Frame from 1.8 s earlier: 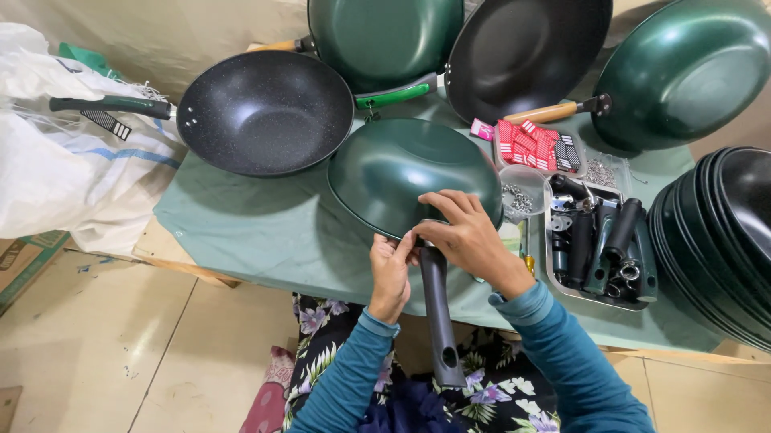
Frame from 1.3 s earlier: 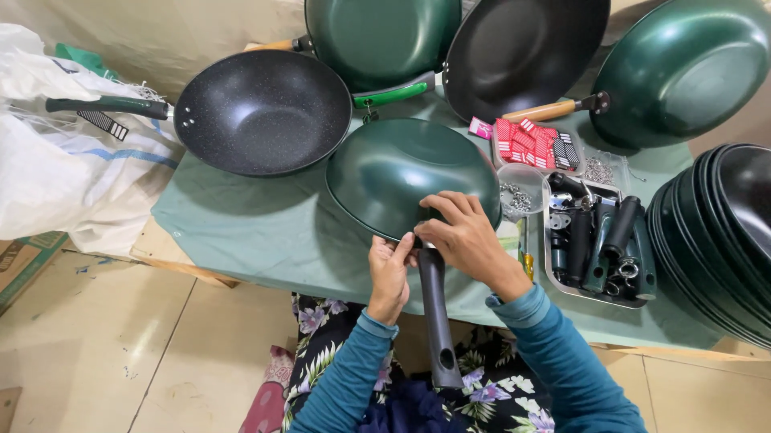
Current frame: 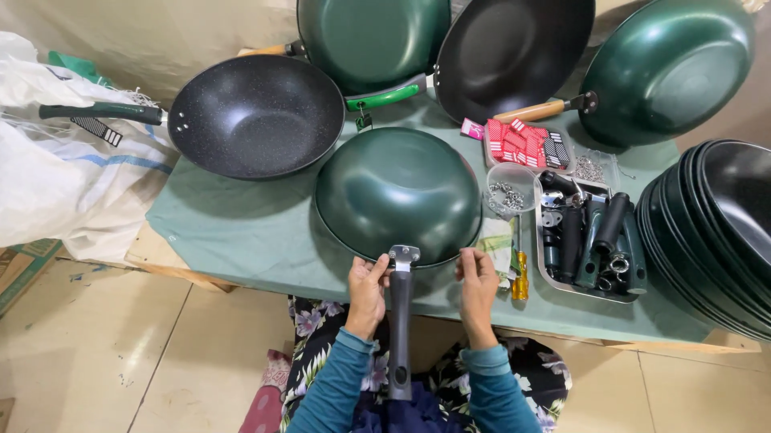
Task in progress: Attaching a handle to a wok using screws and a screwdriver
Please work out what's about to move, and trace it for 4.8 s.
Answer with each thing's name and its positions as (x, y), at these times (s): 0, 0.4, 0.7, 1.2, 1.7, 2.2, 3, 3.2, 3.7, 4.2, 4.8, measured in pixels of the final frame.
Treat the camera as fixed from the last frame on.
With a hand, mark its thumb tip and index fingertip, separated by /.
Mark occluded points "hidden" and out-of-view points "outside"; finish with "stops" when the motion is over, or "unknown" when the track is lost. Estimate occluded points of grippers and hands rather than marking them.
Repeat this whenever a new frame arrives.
green wok with black interior and dark handle: (398, 197) (397, 206) (400, 214) (413, 221) (391, 203) (412, 205) (427, 217) (425, 216) (426, 210) stops
yellow-handled screwdriver: (520, 262) (520, 262) (520, 262) (520, 262) (520, 262) (520, 262) (520, 262) (520, 262) (522, 253) (525, 264) (576, 245)
left hand: (386, 256)/(376, 253) (380, 271)/(371, 265) (343, 295)/(309, 256) (332, 267)/(319, 225) (299, 261)/(290, 215) (319, 252)/(321, 244) (348, 226)/(346, 225) (346, 222)/(344, 223) (338, 202)/(353, 202) (341, 194)/(350, 198) (320, 190)/(340, 193)
right hand: (468, 250)/(461, 252) (457, 262)/(453, 266) (457, 267)/(451, 276) (439, 280)/(428, 282) (455, 248)/(473, 234) (475, 258)/(483, 245) (500, 275)/(513, 255) (501, 265)/(514, 245) (514, 286)/(521, 270) (522, 284)/(531, 267) (599, 285)/(609, 268)

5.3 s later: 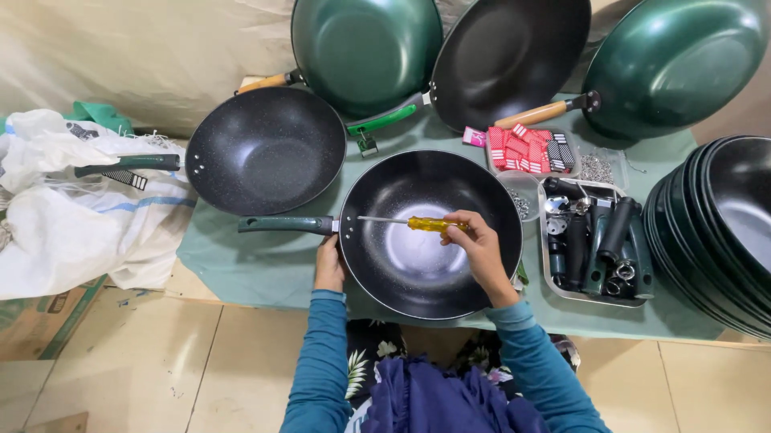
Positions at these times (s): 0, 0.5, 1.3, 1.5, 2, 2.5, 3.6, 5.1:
yellow-handled screwdriver: (414, 223) (399, 220) stops
right hand: (450, 227)/(449, 217) (432, 220)/(430, 212) (434, 219)/(433, 212) (435, 221)/(433, 212) (438, 214)/(438, 196) (441, 211)/(439, 202) stops

